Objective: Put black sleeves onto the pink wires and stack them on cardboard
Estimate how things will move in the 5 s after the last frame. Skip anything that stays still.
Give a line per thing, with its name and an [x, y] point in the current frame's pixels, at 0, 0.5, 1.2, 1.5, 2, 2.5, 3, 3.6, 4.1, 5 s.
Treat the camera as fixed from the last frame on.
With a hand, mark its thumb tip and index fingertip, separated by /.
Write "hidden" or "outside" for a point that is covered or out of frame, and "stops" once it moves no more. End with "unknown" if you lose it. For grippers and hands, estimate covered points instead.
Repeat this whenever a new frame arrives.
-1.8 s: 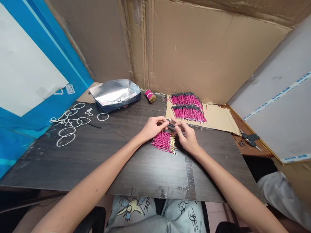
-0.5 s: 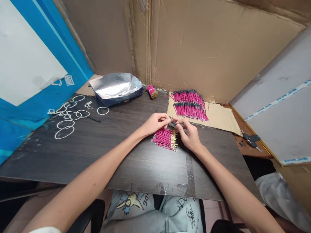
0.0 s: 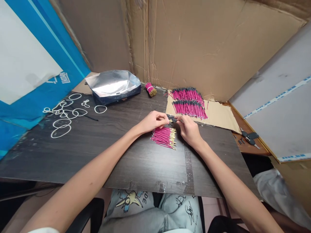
right hand: [179, 122]/[176, 123] [178, 123]/[175, 123] [178, 124]/[176, 124] [177, 124]/[176, 125] [175, 124]/[176, 125] [177, 122]/[176, 125] [177, 123]/[175, 120] [178, 123]/[176, 120] [177, 124]/[175, 122] [173, 127]/[175, 124]

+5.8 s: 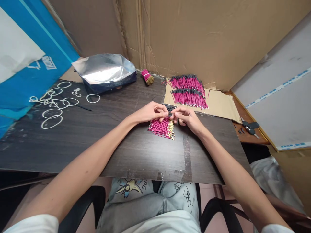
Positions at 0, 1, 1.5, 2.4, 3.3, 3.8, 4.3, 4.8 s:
small bunch of pink wires: [167, 113] [163, 110] [163, 110] [167, 111] [171, 113] [170, 110] [170, 110] [167, 105]
left hand: [170, 116]/[167, 120] [170, 115]/[164, 118] [169, 115]/[165, 117] [170, 115]/[168, 117] [173, 115]/[171, 119] [173, 112]/[170, 116] [175, 112]/[170, 117] [172, 106]/[167, 112]
right hand: [174, 114]/[172, 114] [176, 111]/[174, 113] [176, 112]/[175, 114] [173, 112]/[170, 113] [176, 111]/[174, 113] [177, 110]/[173, 111] [177, 108]/[172, 110] [174, 108]/[169, 110]

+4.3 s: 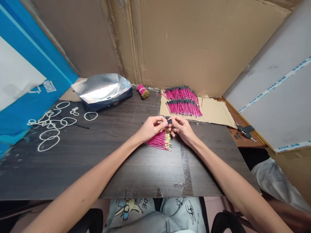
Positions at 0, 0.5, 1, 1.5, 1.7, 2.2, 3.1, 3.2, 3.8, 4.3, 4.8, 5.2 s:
small bunch of pink wires: [167, 122] [163, 118] [164, 117] [159, 121] [160, 119] [199, 108] [200, 109] [199, 109] hidden hidden hidden hidden
left hand: [171, 124]/[167, 129] [167, 118]/[163, 124] [168, 118]/[166, 121] [161, 116]/[160, 116] [161, 116]/[160, 116] [159, 115]/[161, 115] [161, 121]/[163, 123] [161, 122]/[163, 124] [155, 125]/[159, 128] [155, 124]/[162, 126] [164, 130]/[164, 129] [165, 131]/[162, 132]
right hand: [172, 120]/[169, 122] [170, 121]/[166, 122] [162, 127]/[163, 132] [162, 128]/[162, 132] [164, 127]/[163, 131] [200, 112]/[197, 115] [203, 111]/[202, 112] [202, 111]/[201, 112] [173, 123]/[169, 124] [164, 124]/[166, 126] [171, 119]/[169, 121] [173, 116]/[172, 119]

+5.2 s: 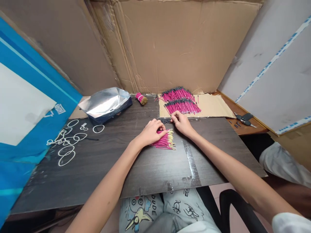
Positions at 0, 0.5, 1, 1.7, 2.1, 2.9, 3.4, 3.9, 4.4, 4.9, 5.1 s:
small bunch of pink wires: [161, 131] [162, 131] [162, 125] [162, 125] [163, 124] [163, 122] [165, 127] [168, 133] [168, 131] [171, 130] [171, 132]
left hand: [166, 132]/[164, 133] [167, 131]/[165, 134] [165, 125]/[164, 127] [164, 125]/[164, 130] [165, 125]/[164, 128] [164, 123]/[163, 127] [167, 128]/[166, 132] [173, 133]/[172, 138] [173, 133]/[171, 136] [176, 133]/[174, 138] [175, 134]/[174, 140]

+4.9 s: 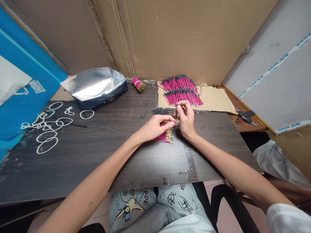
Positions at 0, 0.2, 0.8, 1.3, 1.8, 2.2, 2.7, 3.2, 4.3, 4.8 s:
small bunch of pink wires: [171, 122] [170, 124] [162, 116] [160, 113] [159, 113] [159, 113] [159, 112] [159, 111] [162, 112] [162, 112]
left hand: [176, 125]/[173, 130] [175, 126]/[173, 132] [164, 117]/[161, 122] [162, 113]/[159, 118] [162, 112]/[159, 118] [160, 112]/[158, 118] [160, 113]/[158, 118] [160, 111]/[159, 116] [163, 113]/[160, 119] [163, 114]/[160, 120]
right hand: [178, 106]/[178, 106] [176, 108]/[176, 108] [171, 112]/[170, 113] [169, 115]/[169, 114] [169, 114]/[168, 113] stops

